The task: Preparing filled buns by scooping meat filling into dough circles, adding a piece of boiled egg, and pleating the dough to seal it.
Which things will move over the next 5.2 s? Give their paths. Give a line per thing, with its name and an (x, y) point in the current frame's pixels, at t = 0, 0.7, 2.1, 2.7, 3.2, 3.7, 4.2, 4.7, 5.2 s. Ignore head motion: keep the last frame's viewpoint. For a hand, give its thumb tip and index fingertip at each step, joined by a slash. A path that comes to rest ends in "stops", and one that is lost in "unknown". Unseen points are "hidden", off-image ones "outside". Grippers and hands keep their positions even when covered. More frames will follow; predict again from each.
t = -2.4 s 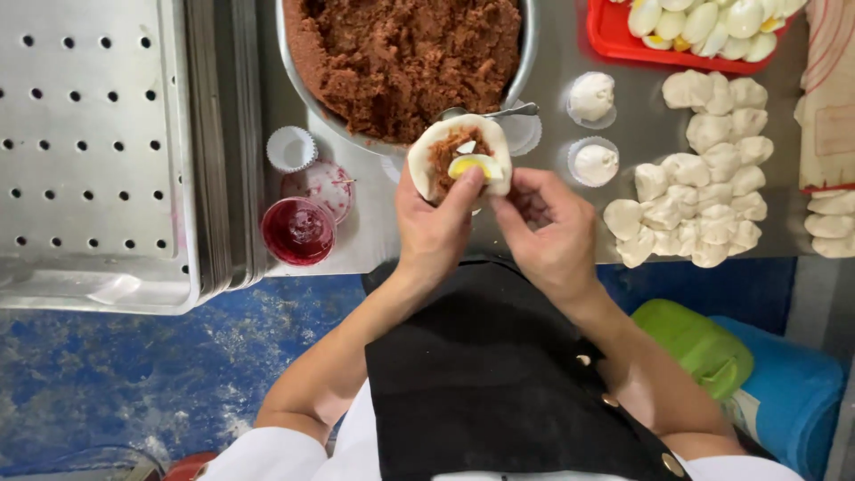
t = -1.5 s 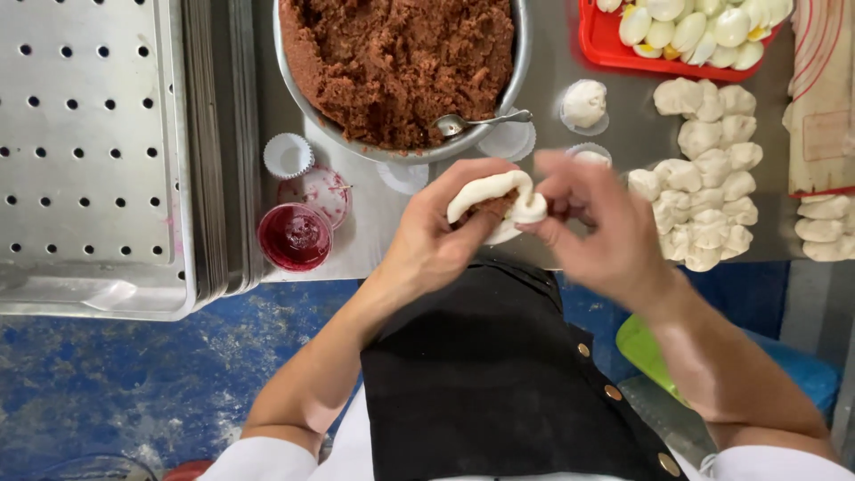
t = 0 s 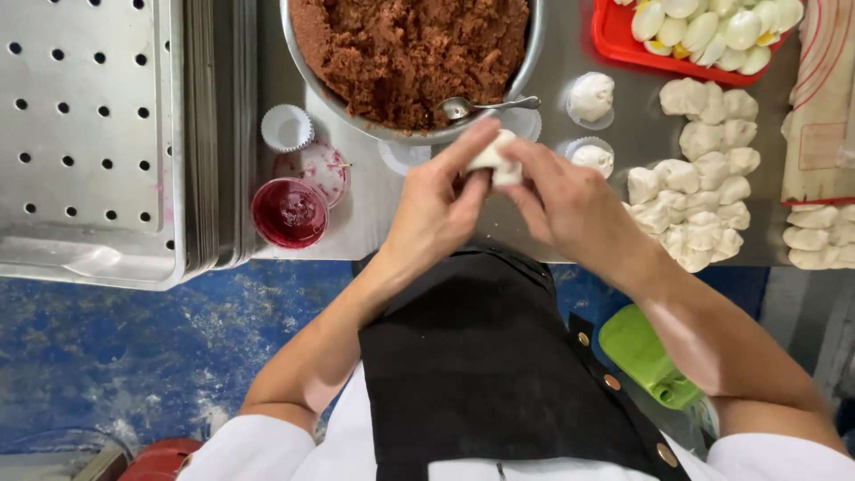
white dough bun with meat and egg filling: (496, 158) (484, 173) (485, 174) (481, 204) (575, 165) (641, 202) (602, 210) (647, 110) (643, 115)
white paper liner: (403, 155) (403, 155) (403, 155) (403, 155) (403, 155) (584, 192) (569, 204) (663, 112) (647, 117)
left hand: (485, 172)/(496, 124) (451, 186)/(491, 146) (443, 129)/(504, 144) (443, 164)/(495, 181) (517, 208)/(502, 196) (546, 205)/(561, 201) (547, 162)/(557, 188) (543, 151)/(551, 168) (499, 146)/(524, 169)
right hand: (500, 193)/(505, 148) (516, 179)/(518, 160) (510, 176)/(513, 160) (500, 229)/(504, 204) (566, 172)/(588, 145) (638, 199)/(659, 184) (605, 221)/(633, 205) (648, 114)/(669, 97) (662, 183)/(669, 173)

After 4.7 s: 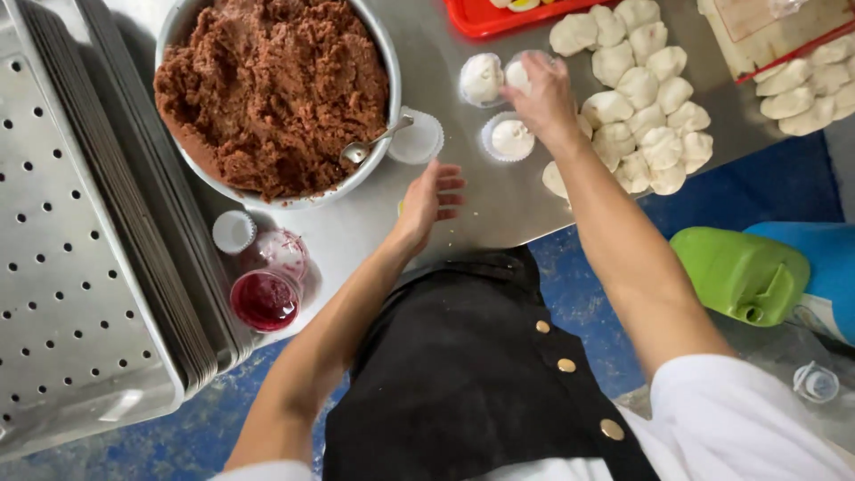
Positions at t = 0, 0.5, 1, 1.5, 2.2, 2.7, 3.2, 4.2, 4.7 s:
white dough piece: (565, 133) (565, 132) (454, 236) (330, 241) (370, 234) (353, 266) (317, 249) (237, 230) (268, 247)
metal spoon: (377, 139) (377, 139) (377, 139) (377, 139) (377, 139) (367, 167) (351, 170) (315, 178) (306, 200)
left hand: (432, 168)/(456, 174) (373, 193)/(412, 197) (309, 165)/(403, 99) (231, 194)/(310, 127) (318, 264)/(344, 253) (299, 262)/(322, 243) (289, 256)/(289, 240) (172, 241)/(193, 219) (222, 252)/(226, 237)
right hand: (518, 82)/(527, 57) (565, 136)/(568, 122) (400, 166)/(441, 119) (238, 248)/(202, 138) (349, 221)/(336, 261) (346, 174)/(361, 159) (334, 188)/(343, 189) (316, 190)/(303, 181) (301, 203)/(295, 202)

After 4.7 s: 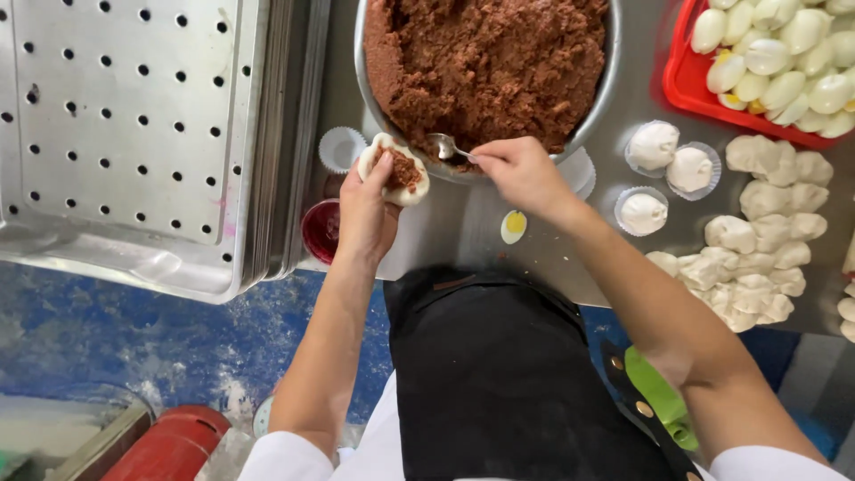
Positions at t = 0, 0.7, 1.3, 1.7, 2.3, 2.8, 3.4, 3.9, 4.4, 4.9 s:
white dough piece: (395, 170) (445, 151) (451, 209) (478, 225) (526, 218) (546, 232) (544, 204) (548, 214) (559, 241) (556, 244)
metal spoon: (465, 154) (533, 155) (523, 149) stops
boiled egg wedge: (513, 226) (513, 226) (514, 217) (519, 220) (540, 220) (557, 251) (560, 228) (559, 235) (562, 253) (557, 238)
left hand: (384, 157)/(388, 143) (444, 140)/(446, 122) (438, 191)/(455, 181) (476, 212)/(484, 206) (536, 224)/(533, 194) (551, 247)/(558, 191) (558, 228)/(543, 168) (558, 237)/(551, 180) (563, 253)/(569, 205) (560, 250)/(577, 221)
right hand: (480, 160)/(470, 154) (556, 193)/(552, 169) (511, 219)/(524, 209) (517, 225)/(517, 214) (554, 246)/(551, 221) (581, 238)/(583, 223) (596, 226)/(595, 204) (592, 238)/(611, 227) (598, 254)/(625, 224) (580, 259)/(583, 246)

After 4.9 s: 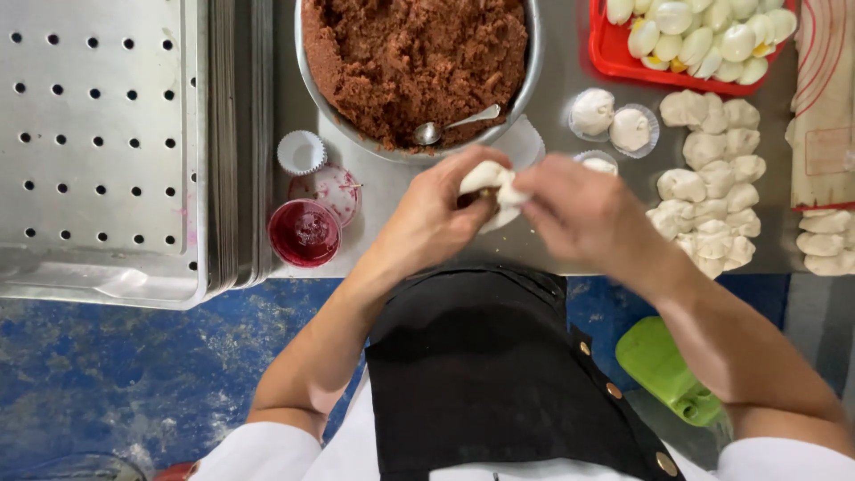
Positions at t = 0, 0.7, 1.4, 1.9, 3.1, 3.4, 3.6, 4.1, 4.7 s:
white dough piece: (492, 192) (483, 163) (488, 146) (463, 163) (468, 175) (474, 178) (475, 184) (492, 193) (507, 143)
left hand: (498, 199)/(509, 168) (463, 173)/(473, 135) (466, 159)/(473, 109) (418, 189)/(457, 121) (421, 136)/(491, 141) (435, 143)/(489, 142) (444, 151)/(488, 140) (449, 154)/(498, 161) (464, 158)/(479, 167)
right hand: (516, 203)/(515, 187) (506, 186)/(509, 169) (496, 171)/(501, 140) (493, 179)/(503, 136) (491, 175)/(494, 158) (486, 182)/(491, 159) (491, 183)/(497, 173) (489, 231)/(497, 160) (501, 152)/(507, 120)

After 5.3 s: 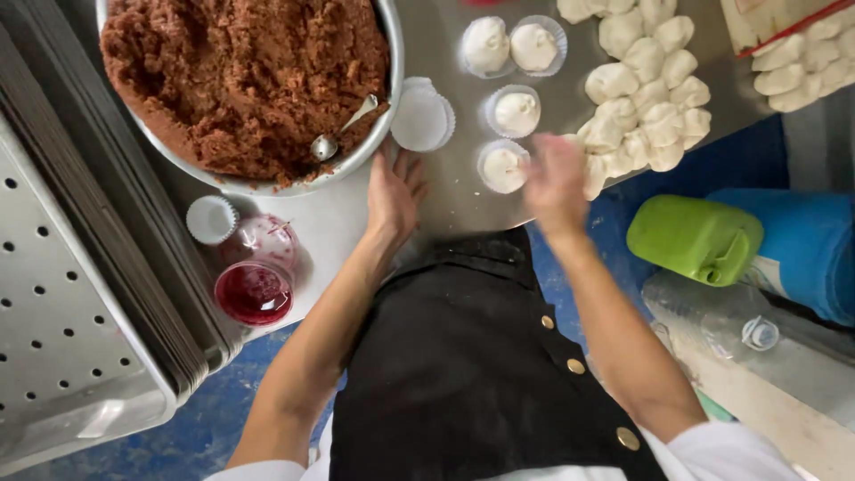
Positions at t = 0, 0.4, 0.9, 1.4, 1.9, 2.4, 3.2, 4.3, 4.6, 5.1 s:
white dough piece: (564, 147) (567, 142) (391, 303) (362, 287) (375, 208) (367, 169) (343, 259) (310, 253) (303, 245) (316, 229)
metal spoon: (345, 127) (345, 127) (345, 127) (345, 127) (345, 127) (345, 127) (345, 127) (343, 116) (347, 162) (346, 147)
left hand: (375, 149)/(389, 135) (396, 169)/(427, 171) (317, 196)/(435, 103) (181, 244)/(242, 90) (236, 159)/(320, 98) (299, 165)/(376, 166) (313, 261)/(340, 244) (281, 253)/(296, 230) (274, 248)/(288, 225) (284, 232)/(300, 206)
right hand: (523, 168)/(538, 137) (578, 151)/(578, 131) (325, 248)/(373, 148) (263, 254)/(366, 105) (422, 106)/(406, 163) (324, 221)/(349, 211) (386, 117)/(387, 107) (356, 132)/(357, 130) (359, 169)/(355, 161) (351, 152)/(349, 159)

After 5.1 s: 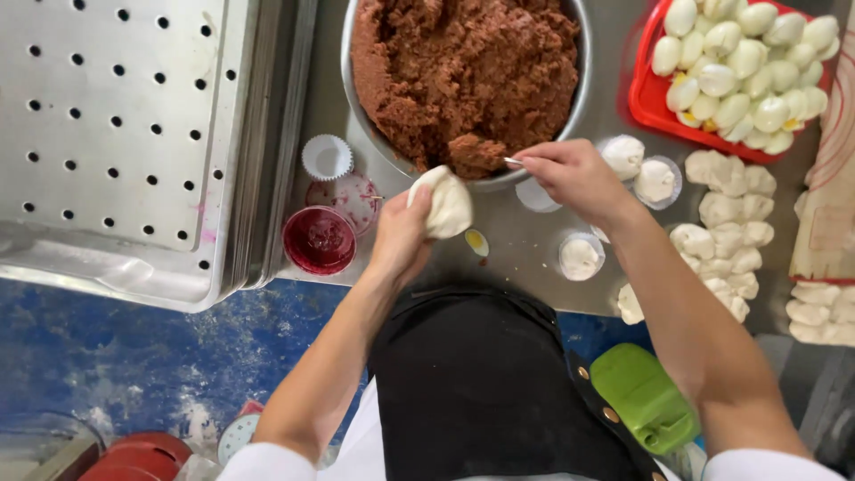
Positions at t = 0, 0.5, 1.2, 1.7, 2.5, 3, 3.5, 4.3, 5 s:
white dough piece: (441, 202) (481, 147) (483, 158) (478, 164) (465, 165) (431, 215) (465, 205) (491, 231) (511, 220)
metal spoon: (508, 160) (547, 149) (548, 160) (556, 163) (579, 167) (566, 160) stops
boiled egg wedge: (477, 242) (477, 242) (477, 242) (477, 242) (477, 242) (485, 238) (481, 219) (482, 232) (492, 232)
left hand: (425, 187)/(444, 177) (465, 124)/(480, 115) (483, 148)/(486, 126) (479, 157)/(479, 132) (471, 171)/(470, 139) (415, 200)/(432, 186) (470, 212)/(472, 180) (502, 244)/(502, 198) (520, 240)/(516, 195)
right hand: (524, 168)/(510, 171) (561, 195)/(559, 168) (553, 204)/(554, 175) (572, 202)/(572, 172) (582, 176)/(595, 147) (483, 243)/(489, 228) (485, 231)/(494, 212) (510, 229)/(511, 216) (549, 237)/(559, 211)

